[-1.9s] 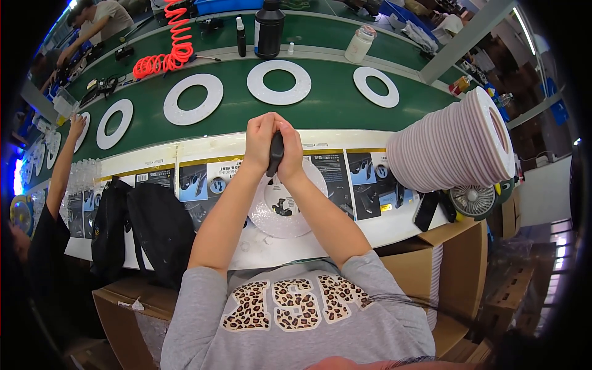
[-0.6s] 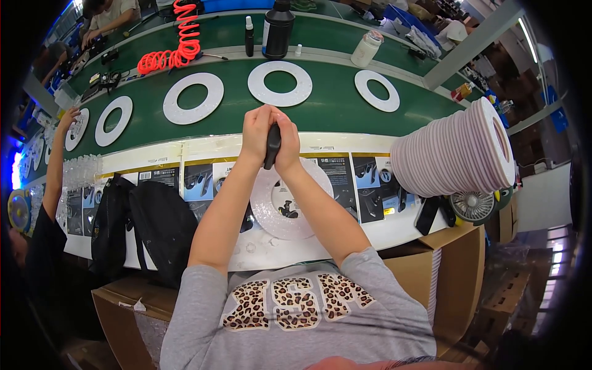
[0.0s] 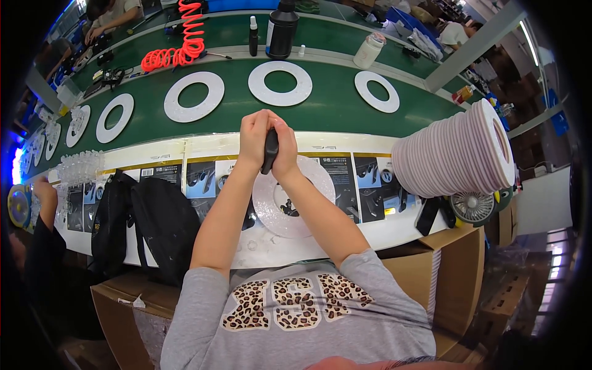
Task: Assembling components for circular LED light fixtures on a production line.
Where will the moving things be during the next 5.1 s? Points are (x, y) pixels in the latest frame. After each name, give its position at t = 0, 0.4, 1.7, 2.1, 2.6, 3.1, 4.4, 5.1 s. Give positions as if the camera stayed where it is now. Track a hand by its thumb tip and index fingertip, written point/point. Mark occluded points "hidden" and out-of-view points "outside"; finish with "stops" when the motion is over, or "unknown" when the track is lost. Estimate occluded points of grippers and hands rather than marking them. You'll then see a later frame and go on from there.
black glue squeeze bottle: (270, 150) (271, 150) (282, 170) (277, 180) (278, 182) (280, 190) (266, 197) (263, 183)
left hand: (266, 112)/(280, 125) (267, 112)/(279, 126) (277, 128)/(293, 143) (272, 140)/(286, 156) (272, 140)/(288, 155) (273, 149)/(287, 163) (256, 154)/(272, 169) (253, 139)/(270, 154)
right hand: (280, 119)/(265, 129) (280, 120)/(264, 132) (290, 139)/(272, 140) (283, 153)/(264, 145) (286, 153)/(266, 150) (288, 162)/(267, 169) (270, 168)/(261, 183) (267, 153)/(258, 168)

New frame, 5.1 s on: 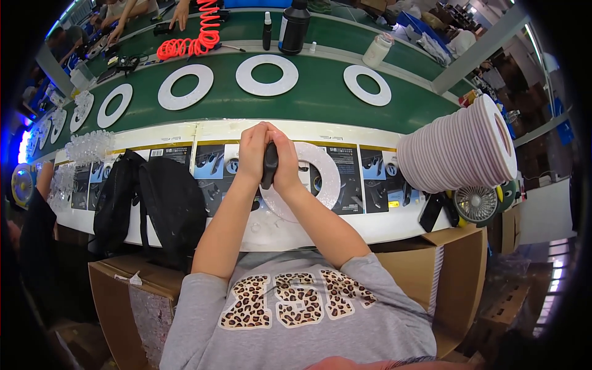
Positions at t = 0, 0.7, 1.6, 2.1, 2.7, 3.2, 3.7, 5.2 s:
black glue squeeze bottle: (270, 164) (272, 163) (372, 167) (397, 185) (383, 168) (341, 188) (337, 187) (315, 189)
white LED ring plate: (300, 182) (300, 182) (308, 178) (434, 96) (432, 115) stops
left hand: (263, 122)/(279, 137) (266, 123)/(281, 137) (295, 221)/(308, 198) (407, 113)/(427, 92) (362, 111)/(362, 107) (352, 155)/(359, 169) (341, 152)/(350, 171) (315, 150)/(325, 169)
right hand: (276, 133)/(267, 148) (281, 134)/(268, 147) (391, 159)/(386, 159) (416, 177)/(411, 178) (408, 153)/(395, 158) (360, 162)/(337, 161) (354, 165)/(334, 149) (327, 166)/(303, 161)

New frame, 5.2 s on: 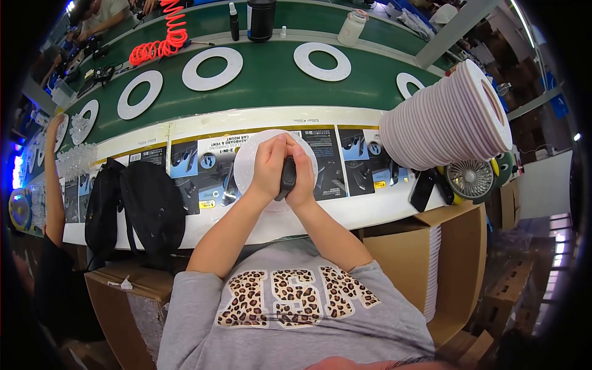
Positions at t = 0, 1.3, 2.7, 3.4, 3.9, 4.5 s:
black glue squeeze bottle: (288, 176) (294, 191) (332, 163) (326, 154) (325, 144) (326, 143)
left hand: (283, 135)/(296, 154) (288, 150)/(304, 167) (335, 121)/(345, 141) (329, 117)/(337, 134) (327, 106)/(338, 123) (327, 108)/(337, 123)
right hand: (298, 151)/(274, 148) (304, 164)/(281, 151) (352, 136)/(329, 136) (342, 131)/(323, 116) (344, 118)/(319, 115) (345, 118)/(319, 117)

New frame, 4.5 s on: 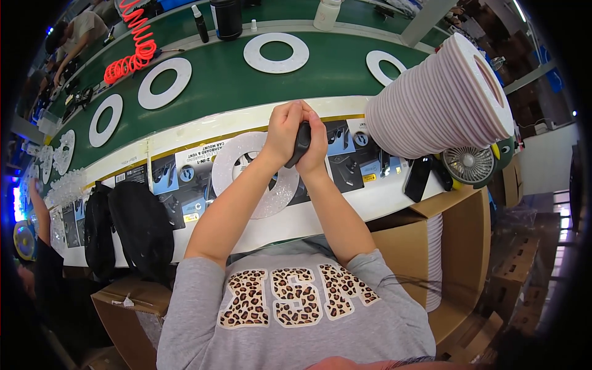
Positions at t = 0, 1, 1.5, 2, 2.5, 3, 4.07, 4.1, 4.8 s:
black glue squeeze bottle: (302, 142) (314, 144) (315, 154) (315, 157) (304, 142) (284, 125) (272, 120) (272, 120) (278, 111)
left hand: (299, 104)/(312, 118) (315, 104)/(327, 122) (315, 113)/(329, 132) (314, 116)/(327, 135) (305, 100)/(321, 119) (284, 87)/(296, 102) (270, 84)/(285, 99) (270, 84)/(286, 99) (277, 73)/(293, 88)
right hand: (319, 113)/(291, 115) (328, 118)/(308, 107) (333, 125)/(309, 135) (331, 129)/(307, 138) (318, 114)/(301, 102) (295, 95)/(276, 97) (283, 91)/(267, 106) (283, 90)/(267, 106) (290, 84)/(270, 82)

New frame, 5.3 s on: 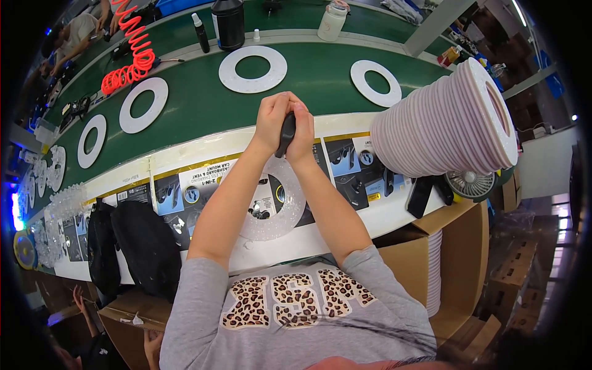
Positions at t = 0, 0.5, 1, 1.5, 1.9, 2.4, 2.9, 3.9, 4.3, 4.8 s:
black glue squeeze bottle: (287, 133) (295, 135) (297, 137) (323, 137) (336, 127) (343, 142) (372, 171) (356, 175) (373, 185) (368, 180)
white LED ring plate: (376, 83) (376, 83) (376, 83) (376, 83) (376, 83) (376, 83) (376, 83) (376, 83) (362, 82) (328, 71)
white LED ring plate: (264, 197) (264, 197) (264, 197) (264, 197) (260, 195) (261, 142) (420, 67) (413, 77) stops
left hand: (288, 95)/(302, 110) (293, 96)/(310, 111) (299, 98)/(312, 114) (292, 107)/(299, 101) (246, 236)/(262, 205) (247, 187)/(262, 166) (396, 83)/(418, 66) (285, 103)/(286, 72) (346, 105)/(355, 87) (455, 78)/(463, 37)
right hand: (299, 105)/(278, 112) (309, 105)/(291, 120) (312, 108)/(293, 119) (355, 113)/(336, 122) (364, 122)/(348, 114) (365, 139)/(352, 128) (397, 166)/(383, 157) (381, 167)/(365, 161) (397, 180)/(381, 169) (388, 177)/(374, 165)

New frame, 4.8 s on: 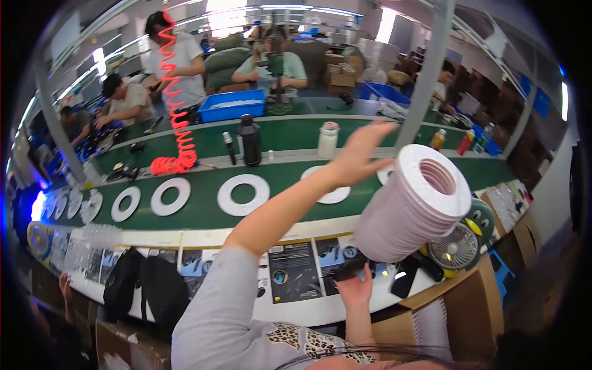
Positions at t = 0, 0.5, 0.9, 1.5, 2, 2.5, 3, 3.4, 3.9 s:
black glue squeeze bottle: (350, 268) (348, 262) (347, 263) (351, 271) (340, 274) (340, 269) (345, 268) (331, 260) (316, 248)
white LED ring plate: (435, 179) (435, 176) (439, 170) (269, 213) (260, 258) (257, 261) (257, 261) (257, 261) hidden
white LED ring plate: hidden hidden hidden (433, 183) (433, 183) (428, 180) (426, 167) (232, 215) (260, 262)
left hand: (390, 168)/(391, 131) (434, 221)/(440, 191) (440, 213)/(453, 181) (273, 257)/(283, 225) (260, 296)/(268, 274) (412, 230)/(449, 195) (406, 209)/(430, 179) (227, 253)/(240, 227) (248, 297)/(260, 275)
right hand: (367, 264)/(354, 256) (364, 257)/(351, 249) (365, 257)/(353, 250) (369, 264)/(356, 259) (359, 268)/(348, 263) (359, 267)/(347, 256) (361, 265)/(350, 255) (354, 253)/(340, 246) (336, 238)/(322, 229)

